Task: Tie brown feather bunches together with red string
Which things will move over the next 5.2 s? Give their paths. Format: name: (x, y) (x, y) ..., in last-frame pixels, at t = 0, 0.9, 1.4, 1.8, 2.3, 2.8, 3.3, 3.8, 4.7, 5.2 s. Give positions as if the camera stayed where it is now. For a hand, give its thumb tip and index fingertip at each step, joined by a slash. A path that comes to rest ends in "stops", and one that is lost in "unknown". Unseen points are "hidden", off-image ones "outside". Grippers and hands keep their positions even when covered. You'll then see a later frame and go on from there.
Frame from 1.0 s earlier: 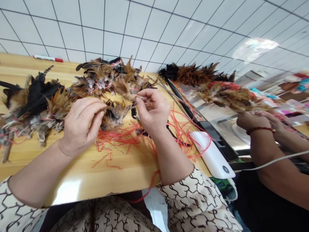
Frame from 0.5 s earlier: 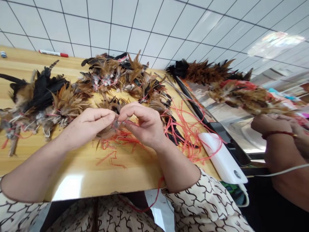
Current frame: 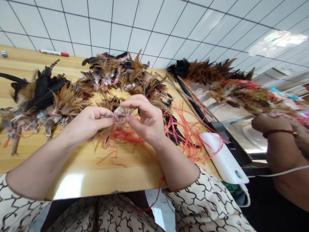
small brown feather bunch with grey quills: (112, 124) (110, 115) (108, 116) (107, 117) (110, 120) (110, 120) (113, 118) stops
left hand: (120, 123)/(117, 125) (113, 117)/(115, 118) (114, 111)/(110, 119) (114, 110)/(106, 121) (116, 113)/(111, 124) (114, 113)/(111, 122) (116, 111)/(112, 122) (116, 111)/(110, 119) (115, 114)/(112, 124) (110, 115)/(111, 120)
right hand: (124, 115)/(120, 112) (122, 116)/(122, 121) (117, 119)/(117, 126) (115, 121)/(115, 128) (116, 116)/(114, 119) (118, 115)/(116, 120) (117, 114)/(118, 118) (120, 112)/(122, 118) (119, 113)/(118, 118) (117, 115)/(120, 119)

